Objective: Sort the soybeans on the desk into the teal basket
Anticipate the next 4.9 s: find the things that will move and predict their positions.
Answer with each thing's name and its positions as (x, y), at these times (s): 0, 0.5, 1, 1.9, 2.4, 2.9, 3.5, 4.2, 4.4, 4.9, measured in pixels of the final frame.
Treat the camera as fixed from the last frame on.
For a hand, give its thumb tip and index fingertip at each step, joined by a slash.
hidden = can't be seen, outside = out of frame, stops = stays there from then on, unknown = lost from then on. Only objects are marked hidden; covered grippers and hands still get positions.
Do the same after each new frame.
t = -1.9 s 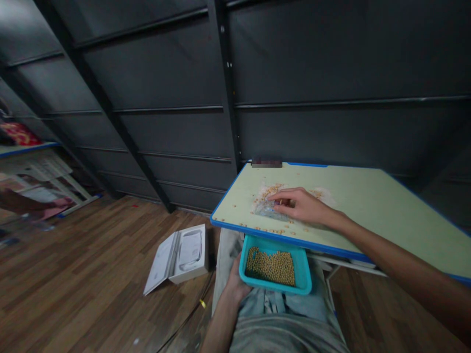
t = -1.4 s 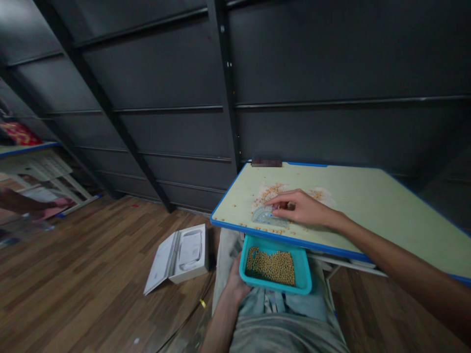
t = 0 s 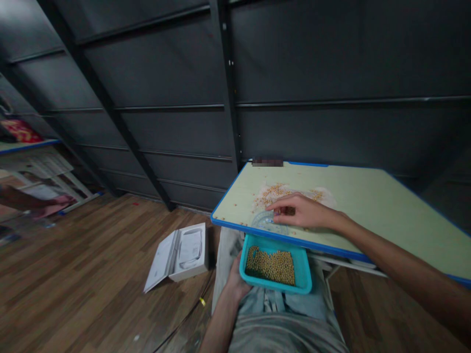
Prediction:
clear plastic protractor: (269, 222) (271, 212) (272, 211) (276, 213) (279, 221) (276, 218) (277, 189) (312, 175) (309, 176) (307, 178)
right hand: (273, 221)/(265, 213) (275, 209)/(263, 203) (277, 208)/(265, 202) (281, 209)/(271, 205) (281, 219)/(275, 214) (279, 215)/(273, 210) (285, 186)/(278, 181) (317, 175)/(314, 171) (314, 175)/(311, 172) (310, 176)/(306, 173)

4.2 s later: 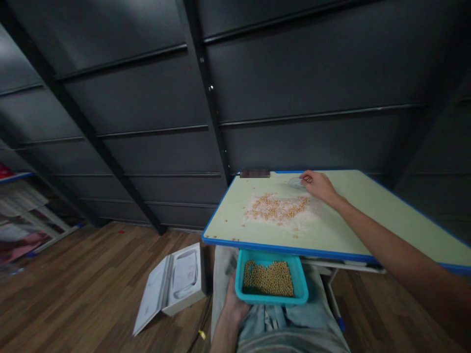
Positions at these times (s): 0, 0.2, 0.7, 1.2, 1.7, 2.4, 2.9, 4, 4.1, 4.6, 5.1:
clear plastic protractor: (297, 182) (295, 183) (293, 186) (288, 191) (283, 193) (279, 194) (273, 199) (265, 205) (265, 206) (263, 205) (262, 211)
right hand: (302, 181)/(299, 178) (299, 182)/(296, 179) (295, 183)/(292, 181) (292, 187)/(287, 185) (288, 188)/(283, 187) (283, 191)/(278, 191) (277, 196)/(272, 196) (271, 207)/(262, 202) (272, 207)/(262, 203) (270, 206)/(262, 202) (268, 211)/(258, 206)

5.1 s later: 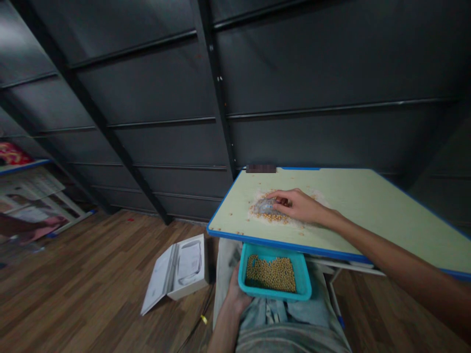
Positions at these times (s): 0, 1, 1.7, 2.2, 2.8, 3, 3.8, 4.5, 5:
clear plastic protractor: (267, 206) (264, 217) (263, 220) (263, 209) (262, 214) (262, 216) (261, 223) (261, 226) (262, 227)
right hand: (274, 206)/(264, 201) (271, 215)/(263, 210) (272, 220)/(261, 214) (271, 210)/(262, 204) (271, 215)/(262, 208) (270, 216)/(261, 210) (270, 221)/(259, 216) (270, 225)/(261, 220) (271, 227)/(262, 222)

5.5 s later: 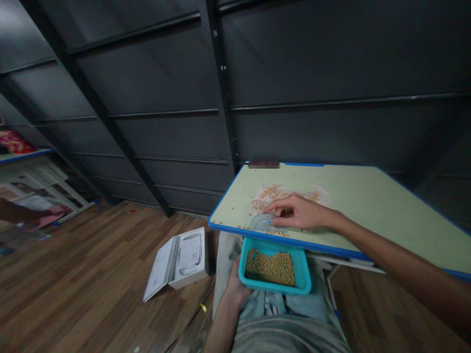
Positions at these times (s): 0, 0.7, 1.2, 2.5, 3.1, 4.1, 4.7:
clear plastic protractor: (263, 223) (264, 224) (265, 224) (272, 226) (271, 216) (266, 217) (268, 206)
right hand: (273, 224)/(264, 217) (274, 226)/(264, 219) (276, 224)/(265, 219) (284, 229)/(277, 225) (281, 214)/(283, 215) (276, 216)/(272, 218) (278, 207)/(276, 209)

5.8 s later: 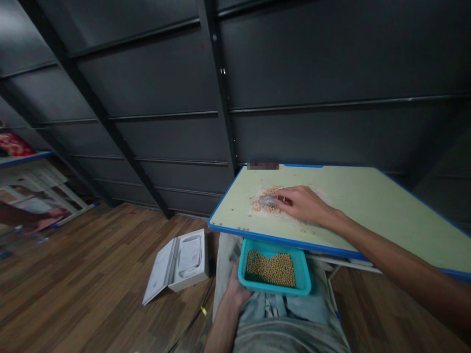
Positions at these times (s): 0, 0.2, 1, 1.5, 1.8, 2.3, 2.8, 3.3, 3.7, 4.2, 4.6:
clear plastic protractor: (268, 201) (267, 203) (269, 199) (267, 202) (265, 206) (264, 211) (264, 211) (264, 210) (264, 210) (263, 215) (263, 216)
right hand: (275, 201)/(273, 205) (275, 204)/(274, 208) (277, 200)/(280, 207) (274, 204)/(277, 210) (273, 206)/(278, 214) (272, 210)/(277, 218) (273, 210)/(275, 217) (272, 211)/(271, 214) (272, 212)/(269, 213) stops

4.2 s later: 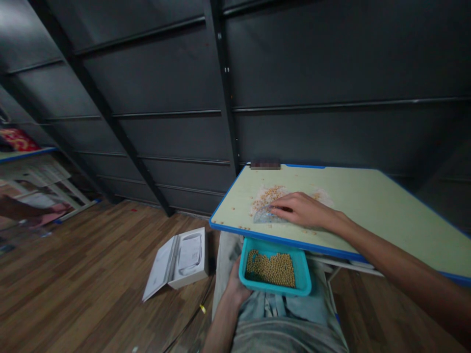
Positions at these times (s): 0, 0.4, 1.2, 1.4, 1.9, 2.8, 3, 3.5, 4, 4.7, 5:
teal plastic basket: (274, 267) (275, 267) (275, 267) (275, 268) (275, 267) (274, 267) (274, 267) (274, 267) (266, 264) (259, 260) (265, 262)
clear plastic protractor: (264, 215) (264, 215) (263, 220) (264, 224) (264, 224) (264, 220) (265, 213) (263, 215) (256, 219) (255, 220) (256, 223)
left hand: (253, 253)/(261, 251) (253, 254)/(260, 249) (252, 255)/(260, 252) (252, 254)/(261, 251) (252, 253)/(261, 251) (252, 253)/(260, 253) (252, 253)/(260, 253) (252, 253)/(260, 251) (247, 255)/(254, 251) (241, 254)/(245, 246) (245, 251)/(253, 248)
right hand: (273, 212)/(267, 213) (273, 213)/(267, 214) (272, 217)/(275, 224) (273, 223)/(276, 230) (273, 223)/(276, 229) (273, 218)/(277, 224) (274, 213)/(276, 218) (275, 217)/(264, 214) (271, 221)/(258, 211) (269, 223)/(256, 213) (270, 226)/(260, 218)

